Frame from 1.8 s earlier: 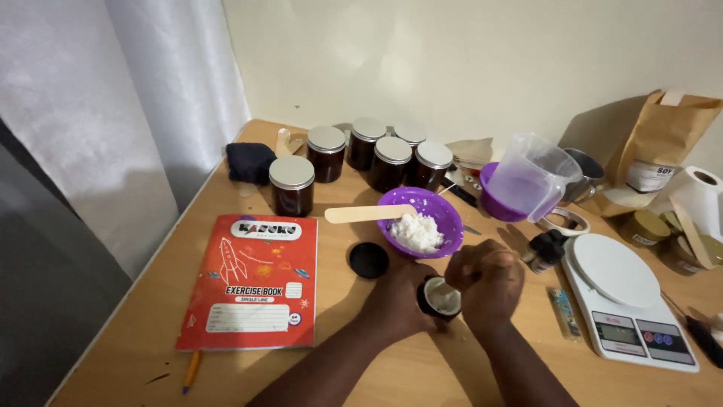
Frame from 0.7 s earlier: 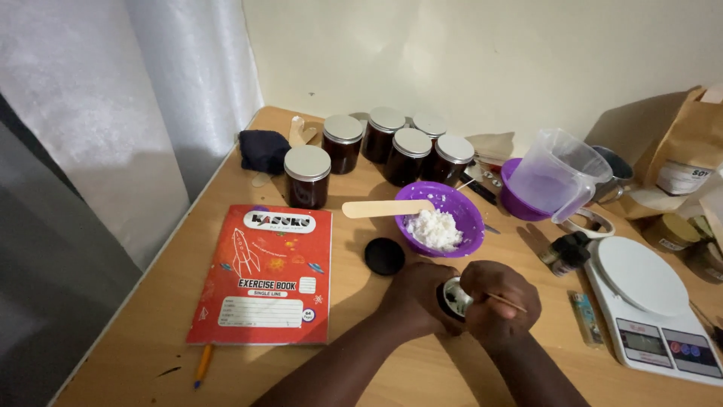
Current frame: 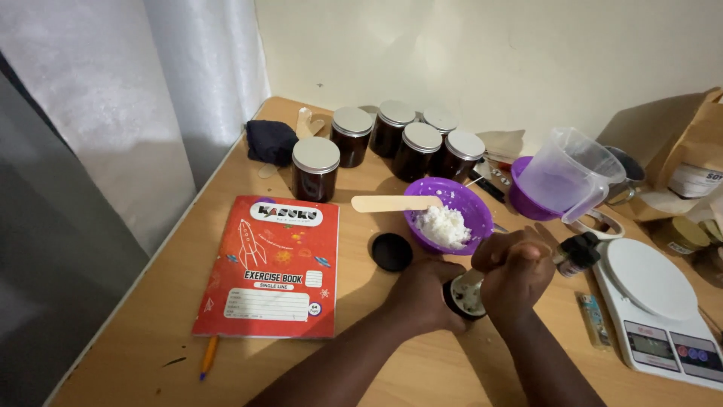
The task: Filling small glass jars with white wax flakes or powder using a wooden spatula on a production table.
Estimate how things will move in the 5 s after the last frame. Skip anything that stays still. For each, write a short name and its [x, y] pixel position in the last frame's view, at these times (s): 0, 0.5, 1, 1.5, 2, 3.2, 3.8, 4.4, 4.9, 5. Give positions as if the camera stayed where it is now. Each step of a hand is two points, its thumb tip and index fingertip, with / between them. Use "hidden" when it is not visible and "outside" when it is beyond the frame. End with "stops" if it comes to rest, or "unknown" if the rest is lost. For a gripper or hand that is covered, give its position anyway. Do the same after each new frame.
wooden spatula: [499, 266] [518, 274] [536, 273] [512, 261] [523, 260] [499, 290] [521, 268] [550, 271] [525, 283] [511, 279]
left hand: [462, 330]/[459, 301] [474, 334]/[459, 294] [468, 325]/[460, 282] [473, 326]/[464, 274] [475, 321]/[467, 271] [469, 317]/[456, 297] [476, 330]/[467, 280] [474, 329]/[466, 272] [463, 318]/[472, 287] [464, 317]/[471, 288]
right hand: [531, 253]/[497, 269] [555, 264]/[507, 278] [613, 262]/[541, 270] [552, 233]/[514, 249] [566, 224]/[519, 228] [515, 285]/[486, 292] [575, 243]/[534, 265] [623, 266]/[565, 280] [568, 295]/[517, 293] [559, 283]/[516, 289]

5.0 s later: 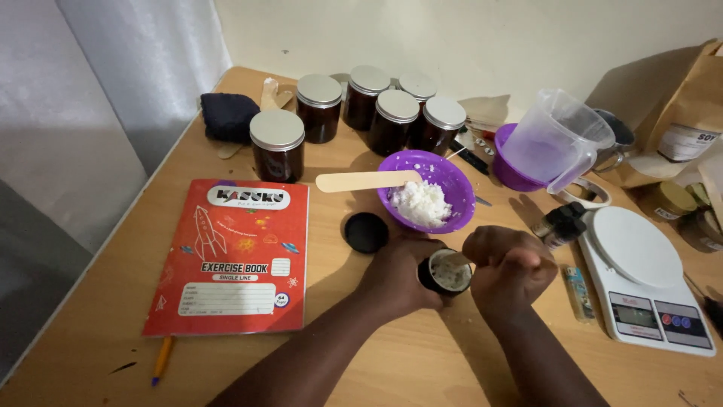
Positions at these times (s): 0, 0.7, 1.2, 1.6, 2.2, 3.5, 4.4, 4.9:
wooden spatula: [491, 259] [513, 251] [455, 315] [475, 278] [491, 242] [438, 300] [481, 234] [511, 233]
left hand: [443, 300]/[451, 269] [449, 302]/[452, 252] [448, 295]/[436, 282] [448, 300]/[437, 280] [441, 298]/[452, 254] [453, 278]/[440, 269] [452, 304]/[452, 267] [450, 314]/[445, 251]
right hand: [543, 263]/[498, 269] [578, 238]/[527, 260] [446, 333]/[428, 308] [469, 279]/[461, 286] [560, 206]/[516, 235] [414, 295]/[415, 296] [484, 217]/[464, 248] [567, 202]/[524, 228]

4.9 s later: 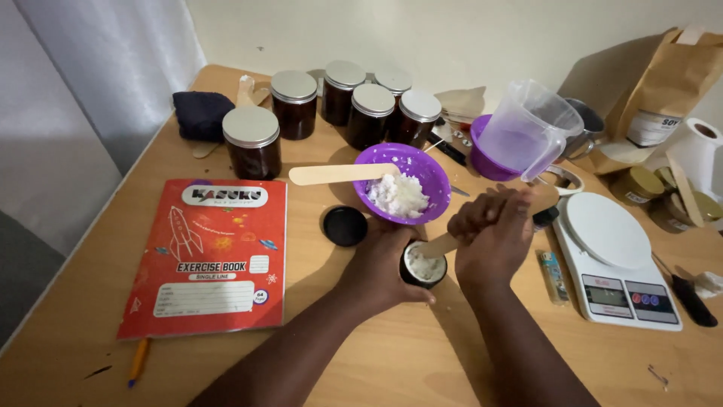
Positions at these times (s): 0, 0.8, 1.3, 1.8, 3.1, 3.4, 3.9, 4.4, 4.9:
small dark glass jar with white wax: [423, 265] [423, 265] [419, 266] [417, 265] [423, 268] [426, 269] [422, 235] [418, 163] [428, 163]
wooden spatula: [483, 224] [494, 252] [463, 274] [459, 255] [477, 224] [483, 226] [521, 205] [505, 184] [478, 213]
left hand: [427, 305]/[422, 244] [421, 294]/[428, 252] [425, 300]/[422, 267] [428, 295]/[430, 256] [424, 302]/[425, 253] [429, 307]/[416, 248] [427, 261]/[415, 213] [401, 171]/[435, 138] [423, 168]/[445, 164]
right hand: [535, 191]/[496, 218] [544, 257]/[491, 266] [459, 276]/[442, 274] [454, 228]/[435, 248] [507, 192]/[463, 227] [522, 193]/[482, 217] [552, 188]/[508, 191] [530, 176]/[499, 180] [450, 203]/[460, 206]

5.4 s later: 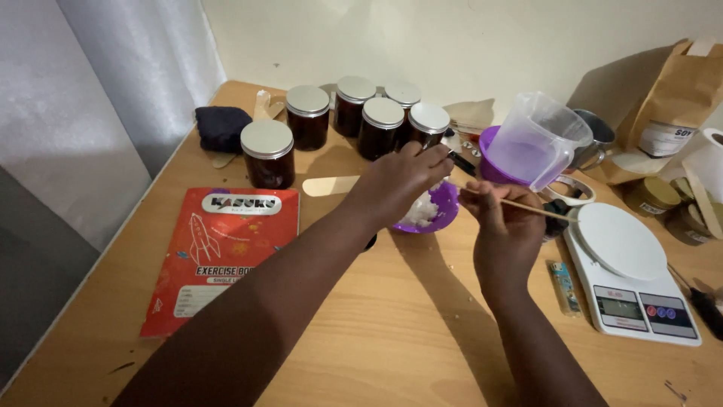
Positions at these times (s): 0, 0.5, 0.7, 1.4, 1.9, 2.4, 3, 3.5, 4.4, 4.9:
small dark glass jar with white wax: [430, 174] [432, 167] [429, 167] [421, 172] [429, 169] [426, 173] [434, 288] [429, 290] [429, 286] [422, 287]
wooden spatula: [505, 201] [497, 215] [505, 203] [463, 231] [509, 201] [520, 192] [531, 201] [464, 238] [482, 284] [438, 280]
left hand: [425, 174]/[445, 169] [435, 169]/[452, 156] [420, 158]/[441, 158] [420, 161]/[439, 155] [424, 167]/[444, 160] [450, 200]/[423, 164] [444, 335]/[439, 280] [432, 326]/[425, 278] [424, 320]/[422, 297] [422, 313]/[409, 294]
right hand: [486, 185]/[491, 195] [473, 195]/[486, 203] [503, 189]/[493, 201] [441, 205]/[451, 208] [509, 189]/[503, 192] [526, 174]/[504, 189] [561, 175]/[524, 194] [467, 207]/[453, 222] [478, 250]/[469, 299] [435, 266]/[435, 295]

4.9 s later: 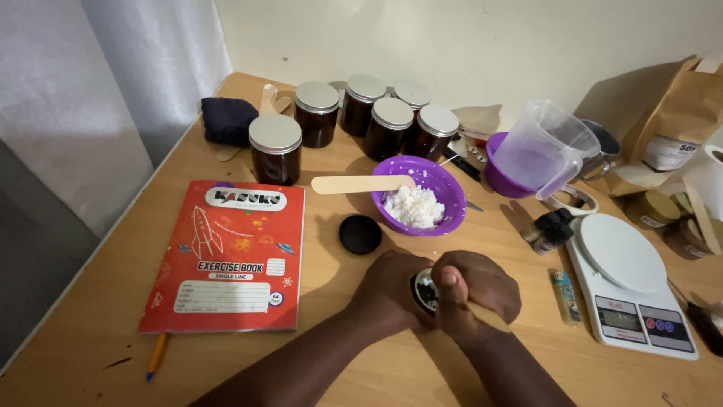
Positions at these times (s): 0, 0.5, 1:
wooden spatula: [450, 285] [448, 260] [487, 239]
left hand: [426, 316]/[414, 297] [433, 326]/[428, 298] [444, 335]/[432, 273]
right hand: [449, 270]/[445, 299] [454, 236]/[452, 279] [521, 213]/[483, 217]

